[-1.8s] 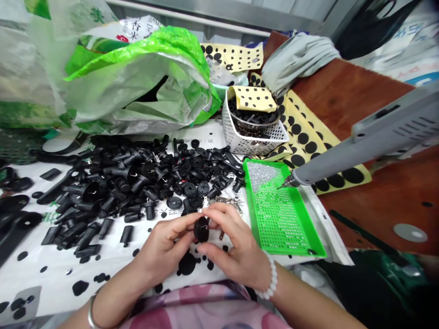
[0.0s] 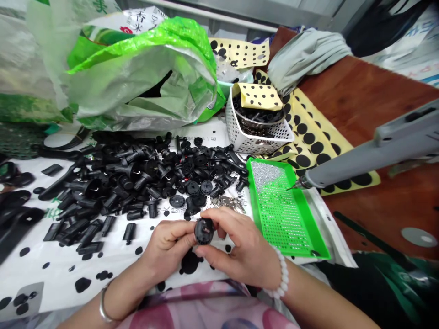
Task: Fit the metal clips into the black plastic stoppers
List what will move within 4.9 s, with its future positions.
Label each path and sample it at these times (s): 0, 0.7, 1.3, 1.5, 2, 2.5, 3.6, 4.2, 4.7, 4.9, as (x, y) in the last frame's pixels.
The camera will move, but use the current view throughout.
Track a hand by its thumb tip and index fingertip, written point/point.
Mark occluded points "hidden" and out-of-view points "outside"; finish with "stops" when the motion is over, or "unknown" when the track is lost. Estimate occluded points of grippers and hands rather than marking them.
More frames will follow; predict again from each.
black round plastic stopper cap: (204, 231) (200, 233) (192, 232) (192, 230) (198, 241) (199, 236) (185, 258) (193, 245) (193, 249) (193, 245)
black plastic stopper tube: (129, 233) (129, 233) (129, 233) (129, 233) (129, 233) (129, 232) (174, 251) (182, 242) (185, 249) (184, 246)
small metal clip: (206, 229) (203, 231) (194, 229) (195, 225) (193, 230) (191, 234) (191, 256) hidden hidden hidden
left hand: (200, 232)/(211, 232) (196, 232)/(207, 234) (192, 230)/(204, 231) (190, 228)/(201, 230) (194, 237)/(204, 241) (116, 240)/(135, 226) (170, 257)/(181, 245) (179, 243)/(190, 235) (182, 246)/(194, 244) (182, 248)/(192, 239)
right hand: (199, 249)/(200, 219) (191, 255)/(200, 225) (185, 250)/(192, 223) (186, 254)/(195, 215) (206, 241)/(198, 240) (209, 234)/(204, 232) (199, 263)/(191, 259) (203, 256)/(189, 233) (204, 254)/(188, 237) (203, 256)/(190, 233)

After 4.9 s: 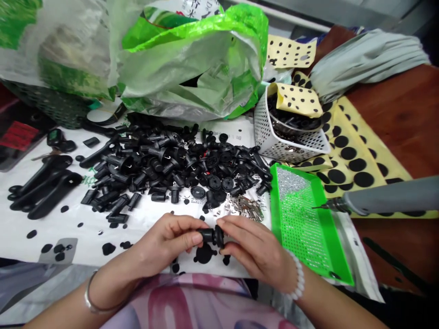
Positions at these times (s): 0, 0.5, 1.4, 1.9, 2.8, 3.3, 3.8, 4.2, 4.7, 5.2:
black round plastic stopper cap: (218, 237) (217, 244) (218, 219) (216, 238) (221, 226) (218, 231) (165, 127) hidden hidden hidden
black plastic stopper tube: (206, 236) (203, 243) (204, 221) (207, 236) (209, 226) (207, 230) (172, 139) hidden hidden hidden
left hand: (205, 237)/(213, 231) (202, 236)/(200, 256) (204, 228)/(216, 216) (207, 234)/(216, 237) (209, 231)/(218, 225) (201, 230)/(211, 226) (171, 164)/(172, 144) (219, 186)/(218, 183) (218, 178)/(217, 179) (184, 228)/(186, 219)
right hand: (227, 249)/(216, 225) (229, 250)/(213, 231) (225, 229)/(220, 208) (225, 240)/(219, 237) (214, 257)/(215, 213) (215, 251)/(213, 217) (241, 222)/(236, 200) (240, 214)/(236, 200) (232, 216)/(227, 220) (222, 229)/(216, 235)

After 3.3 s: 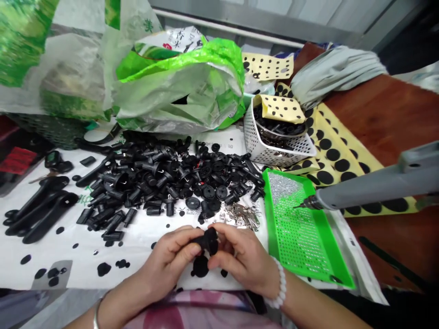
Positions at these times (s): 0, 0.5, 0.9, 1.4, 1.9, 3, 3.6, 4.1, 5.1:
black round plastic stopper cap: (211, 241) (156, 145) hidden hidden hidden hidden hidden hidden hidden
black plastic stopper tube: (201, 241) (164, 155) hidden hidden hidden hidden hidden hidden hidden
black round plastic stopper cap: hidden hidden hidden hidden (177, 234) (198, 227) (202, 235) (203, 239) (203, 244)
left hand: (195, 241)/(206, 237) (163, 179)/(163, 160) (212, 196)/(212, 193) (210, 188)/(209, 189) (180, 241)/(182, 231) (191, 222)/(205, 216) (203, 239)/(206, 225) (204, 233)/(207, 230) (201, 245)/(200, 261)
right hand: (208, 262)/(206, 228) (234, 231)/(228, 209) (233, 223)/(229, 209) (228, 225)/(223, 229) (217, 239)/(213, 245) (221, 236)/(213, 234) (212, 242)/(207, 248) (212, 243)/(208, 246) (200, 265)/(197, 228)

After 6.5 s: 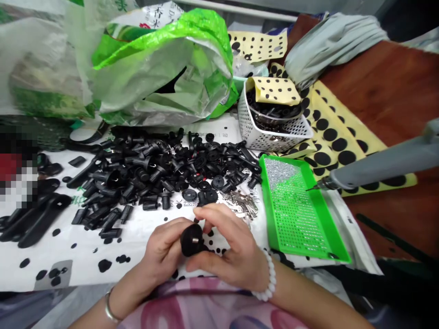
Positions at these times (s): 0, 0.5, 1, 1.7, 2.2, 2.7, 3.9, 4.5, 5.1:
black round plastic stopper cap: (191, 240) (186, 252) (183, 250) (180, 257) (196, 240) (190, 236) (192, 234) (197, 231) (196, 238)
small metal clip: (195, 240) (190, 254) (182, 254) (179, 262) hidden hidden (195, 231) (202, 228) (206, 236)
black plastic stopper tube: (126, 214) (126, 214) (126, 214) (126, 214) (126, 214) (126, 214) (114, 214) (162, 229) (181, 234)
left hand: (190, 235)/(198, 241) (189, 249)/(196, 236) (187, 248)/(195, 236) (187, 250)/(189, 251) (189, 240)/(198, 240) (188, 232)/(194, 238) (120, 219)/(116, 208) (171, 229)/(172, 218) (185, 240)/(190, 220)
right hand: (184, 269)/(193, 211) (180, 277)/(184, 234) (183, 281)/(182, 232) (178, 287)/(172, 239) (194, 264)/(186, 226) (183, 259)/(181, 223) (202, 235)/(194, 231) (208, 228)/(200, 225) (211, 240)/(199, 235)

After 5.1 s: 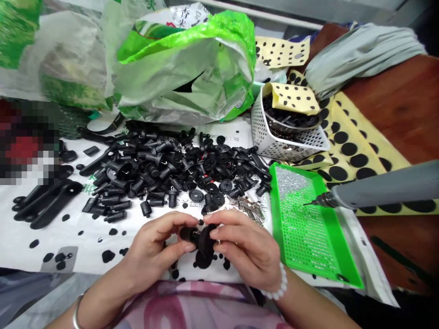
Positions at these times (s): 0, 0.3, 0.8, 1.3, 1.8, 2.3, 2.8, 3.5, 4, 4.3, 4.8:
black round plastic stopper cap: (206, 241) (204, 246) (207, 228) (209, 258) (220, 296) outside (223, 292) hidden hidden hidden hidden
black plastic stopper tube: (189, 235) (189, 241) (192, 228) (193, 276) outside outside hidden hidden hidden hidden hidden
left hand: (191, 241)/(198, 222) (194, 247)/(204, 234) (198, 230)/(199, 223) (200, 254)/(202, 248) (216, 302)/(210, 285) outside/(219, 326) (206, 303)/(220, 284) (223, 183)/(221, 184) (231, 187)/(226, 192) (224, 196)/(218, 200) (220, 216)/(219, 224)
right hand: (221, 245)/(210, 239) (219, 249)/(206, 242) (201, 253)/(202, 220) (212, 281)/(196, 241) (212, 322)/(211, 268) outside/(219, 319) (224, 246)/(207, 283) (239, 186)/(237, 189) (238, 217)/(236, 219) (241, 211)/(235, 215) (229, 224)/(223, 227)

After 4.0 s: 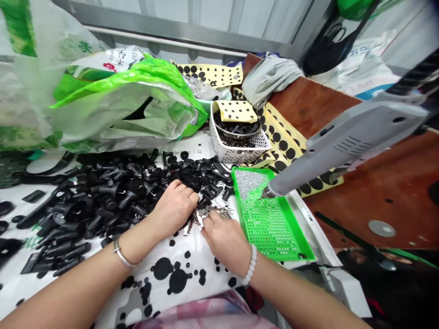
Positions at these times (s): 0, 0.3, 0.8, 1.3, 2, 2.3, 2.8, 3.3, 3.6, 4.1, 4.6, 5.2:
black round plastic stopper cap: hidden (191, 201) (191, 201) (191, 201) (194, 207) (196, 221) (195, 234) (187, 232) (186, 238) (190, 237) (184, 243) (172, 255)
small metal clip: hidden hidden (189, 233) (198, 238) (221, 239) (215, 238) (200, 234) (193, 237) (189, 238) (181, 241) (175, 249) (177, 252)
black plastic stopper tube: hidden hidden hidden hidden hidden hidden hidden hidden hidden hidden (108, 250) (162, 268)
left hand: (195, 200)/(191, 207) (186, 211)/(183, 217) (183, 233)/(184, 241) (188, 217)/(187, 221) (196, 210)/(197, 195) (199, 226)/(199, 209) (200, 240)/(194, 225) (185, 241)/(187, 230) (185, 247)/(186, 235) (104, 256)/(115, 244) (108, 259)/(117, 241) (162, 254)/(174, 249)
right hand: (208, 227)/(207, 230) (209, 221)/(206, 226) (192, 238)/(188, 242) (210, 251)/(203, 246) (222, 229)/(216, 224) (216, 234)/(207, 230) (203, 232)/(197, 234) (194, 235)/(191, 238) (192, 235)/(190, 240) (197, 234)/(194, 238) (191, 238)/(189, 242) (179, 257)/(172, 252)

